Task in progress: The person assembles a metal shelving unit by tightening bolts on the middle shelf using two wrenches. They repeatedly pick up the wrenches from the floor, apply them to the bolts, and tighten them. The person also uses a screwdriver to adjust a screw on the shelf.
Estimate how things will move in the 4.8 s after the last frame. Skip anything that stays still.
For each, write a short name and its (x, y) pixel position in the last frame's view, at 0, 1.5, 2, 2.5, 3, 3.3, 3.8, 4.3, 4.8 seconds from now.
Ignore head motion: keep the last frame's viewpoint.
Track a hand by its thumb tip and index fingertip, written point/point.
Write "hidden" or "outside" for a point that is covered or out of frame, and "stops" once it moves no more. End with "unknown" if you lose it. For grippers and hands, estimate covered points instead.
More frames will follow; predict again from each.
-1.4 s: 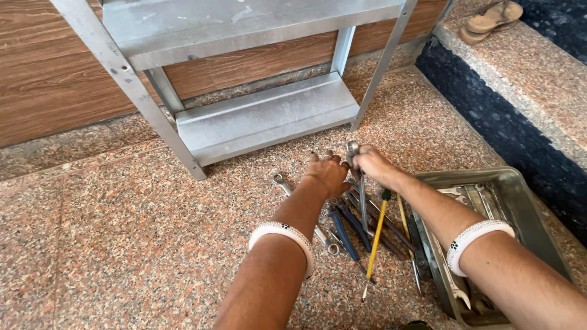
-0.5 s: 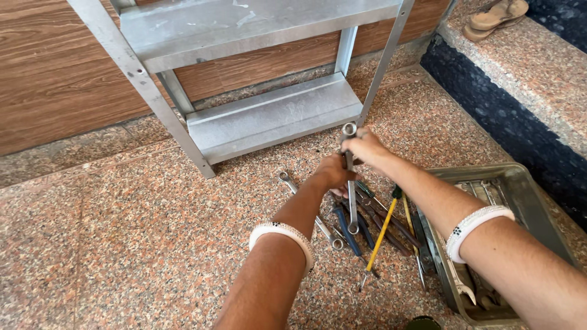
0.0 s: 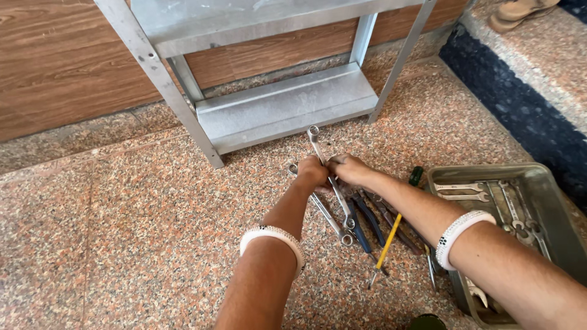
silver ring spanner: (331, 179) (330, 199) (329, 198) (335, 194) (330, 165) (333, 154) (339, 133) (318, 89) outside
left hand: (329, 168)/(329, 176) (317, 189)/(313, 188) (315, 192)/(312, 187) (317, 196)/(321, 186) (315, 170)/(321, 169) (319, 158)/(323, 157) (315, 144)/(323, 139) (293, 102)/(303, 95) outside
right hand: (330, 164)/(327, 175) (325, 197)/(330, 192) (333, 201)/(333, 195) (334, 192)/(331, 190) (330, 175)/(327, 165) (330, 162)/(330, 157) (355, 137)/(342, 128) (344, 103)/(318, 89) outside

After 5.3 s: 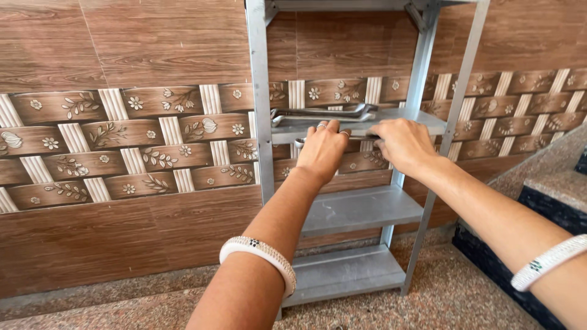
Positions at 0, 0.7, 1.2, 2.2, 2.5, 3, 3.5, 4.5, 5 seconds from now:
silver ring spanner: (353, 138) (330, 114) (320, 113) (322, 117) (321, 119) (312, 118) stops
left hand: (335, 146)/(346, 137) (309, 131)/(315, 123) (302, 130)/(306, 124) (306, 129)/(307, 122) (305, 129)/(307, 122) (295, 120)/(301, 114) (290, 124)/(296, 115) stops
right hand: (382, 142)/(371, 133) (348, 121)/(339, 118) (340, 125)/(328, 118) (337, 124)/(329, 121) (334, 125)/(328, 122) (316, 125)/(315, 121) stops

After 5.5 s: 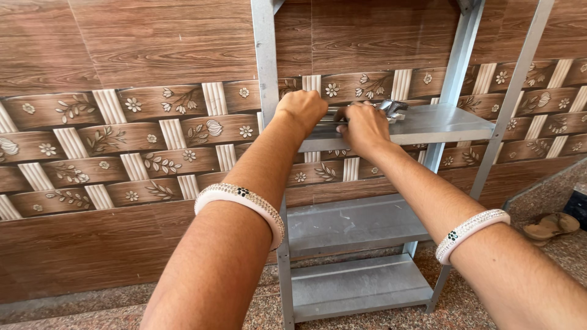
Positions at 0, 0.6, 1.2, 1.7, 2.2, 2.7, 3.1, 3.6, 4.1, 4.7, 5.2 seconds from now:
left hand: (305, 120)/(311, 113) (314, 131)/(318, 128) (315, 134)/(317, 130) (342, 148)/(350, 135) (349, 214)/(353, 207) (355, 254)/(357, 243) (362, 295)/(364, 284) (368, 327)/(370, 316) outside/(363, 329) outside outside
right hand: (340, 131)/(338, 120) (348, 129)/(351, 125) (368, 137)/(360, 123) (394, 158)/(384, 131) (407, 217)/(398, 193) (398, 256)/(396, 239) (403, 291)/(403, 281) (403, 319)/(403, 314) outside/(407, 329) outside outside

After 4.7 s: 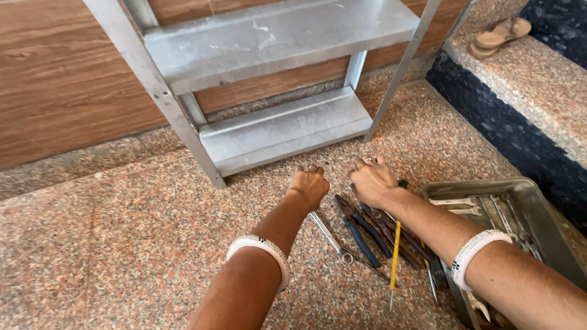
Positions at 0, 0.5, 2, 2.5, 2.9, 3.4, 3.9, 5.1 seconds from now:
silver ring spanner: (322, 225) (322, 225) (319, 214) (318, 214) (316, 211) (309, 204) (311, 181) outside
left hand: (313, 202)/(313, 190) (322, 207)/(322, 197) (303, 209)/(306, 204) (305, 210)/(307, 206) (302, 210)/(306, 205) (296, 204)/(302, 192) (297, 190)/(302, 181) (261, 13)/(261, 7)
right hand: (364, 192)/(362, 187) (383, 202)/(380, 203) (315, 225)/(336, 223) (316, 222)/(331, 223) (315, 221)/(327, 218) (315, 214)/(323, 210) (335, 194)/(328, 195) (329, 18)/(319, 5)

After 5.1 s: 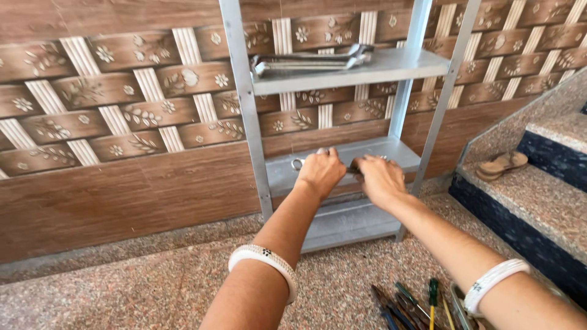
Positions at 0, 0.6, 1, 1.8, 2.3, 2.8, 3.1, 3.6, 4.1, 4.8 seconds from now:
silver ring spanner: (347, 169) (343, 95) (322, 59) (309, 63) (308, 66) stops
left hand: (330, 170)/(330, 168) (324, 96)/(327, 95) (298, 63)/(303, 57) (282, 68)/(292, 61) (281, 72)/(288, 64) (285, 66)/(289, 60) (286, 67)/(289, 62) (288, 64)/(290, 61) (285, 67)/(289, 61) (287, 73)/(291, 69)
right hand: (361, 175)/(357, 169) (374, 102)/(354, 89) (339, 73)/(332, 65) (325, 76)/(315, 72) (326, 79)/(314, 73) (327, 76)/(318, 71) (327, 79)/(316, 75) (331, 78)/(321, 76) (329, 76)/(320, 72) (338, 78)/(325, 72)

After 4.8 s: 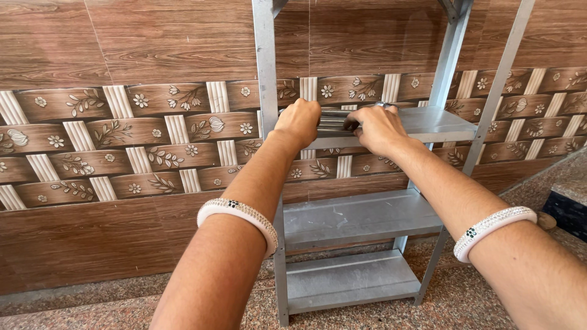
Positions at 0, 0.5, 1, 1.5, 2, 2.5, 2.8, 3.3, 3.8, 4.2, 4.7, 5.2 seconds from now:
left hand: (308, 126)/(313, 122) (321, 155)/(330, 127) (343, 193)/(346, 156) (365, 236)/(363, 203) (389, 283)/(385, 252) outside/(404, 301) outside/(420, 319) outside outside outside outside outside
right hand: (359, 133)/(346, 126) (373, 157)/(364, 139) (367, 199)/(365, 184) (392, 244)/(383, 232) (421, 288)/(412, 267) (445, 324)/(435, 293) outside/(444, 309) outside outside outside outside outside

